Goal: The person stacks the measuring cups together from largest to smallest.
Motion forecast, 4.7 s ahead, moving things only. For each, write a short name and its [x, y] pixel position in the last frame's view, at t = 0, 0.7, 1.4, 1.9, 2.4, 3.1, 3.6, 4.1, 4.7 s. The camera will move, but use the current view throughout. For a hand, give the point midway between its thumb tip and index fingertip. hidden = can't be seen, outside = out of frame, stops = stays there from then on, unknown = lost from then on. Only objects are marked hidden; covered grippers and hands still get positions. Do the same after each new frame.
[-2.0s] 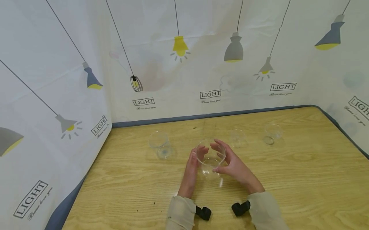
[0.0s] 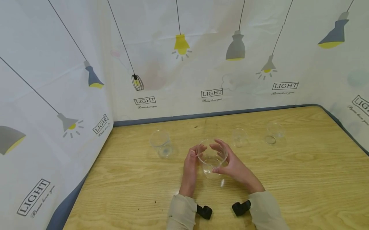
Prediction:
left hand: [198, 146] [190, 146] [180, 147] [172, 148] [169, 148] [164, 147] [160, 145] [157, 143] [159, 142]

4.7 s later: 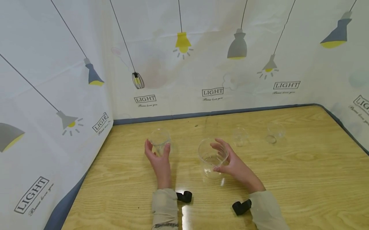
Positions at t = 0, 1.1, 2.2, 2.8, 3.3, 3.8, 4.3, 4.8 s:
left hand: [160, 140] [160, 140] [159, 138] [160, 136] [161, 135] [161, 135] [162, 136] [166, 136]

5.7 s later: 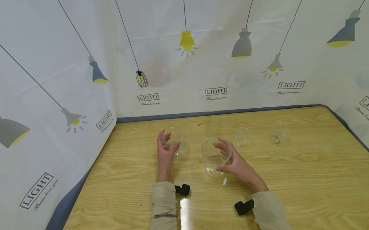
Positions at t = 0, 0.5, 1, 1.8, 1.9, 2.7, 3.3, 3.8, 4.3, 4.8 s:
medium clear measuring cup: [174, 141] [175, 142] [177, 143] [179, 145] stops
left hand: [173, 135] [174, 135] [176, 137] [178, 138] stops

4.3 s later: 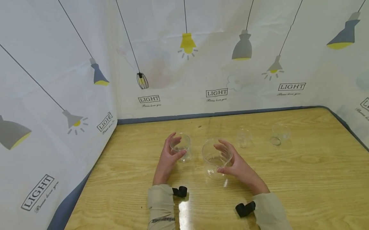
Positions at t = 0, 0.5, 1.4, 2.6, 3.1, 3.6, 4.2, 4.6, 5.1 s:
medium clear measuring cup: [181, 147] [182, 147] [183, 147] [187, 147] [187, 146] stops
left hand: [181, 140] [181, 140] [183, 140] [187, 140] stops

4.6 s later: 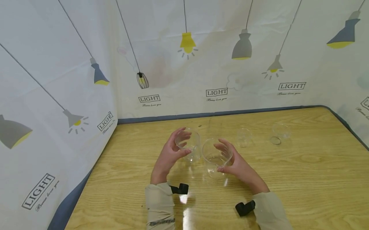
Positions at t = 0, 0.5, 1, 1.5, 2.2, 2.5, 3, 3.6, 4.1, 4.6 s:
medium clear measuring cup: [189, 144] [189, 143] [188, 143] [188, 141] [186, 139] [186, 138] [187, 137] [196, 137] [198, 138] [203, 139]
left hand: [189, 137] [188, 137] [187, 136] [187, 133] [184, 132] [184, 131] [184, 129] [194, 129] [197, 130] [202, 131]

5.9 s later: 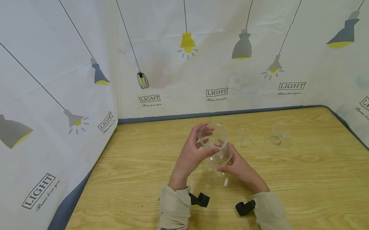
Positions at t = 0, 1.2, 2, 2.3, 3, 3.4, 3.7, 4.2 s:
medium clear measuring cup: [213, 143] [215, 147] [215, 149] [215, 149] [216, 151] stops
left hand: [213, 134] [215, 138] [216, 140] [216, 140] [216, 141] stops

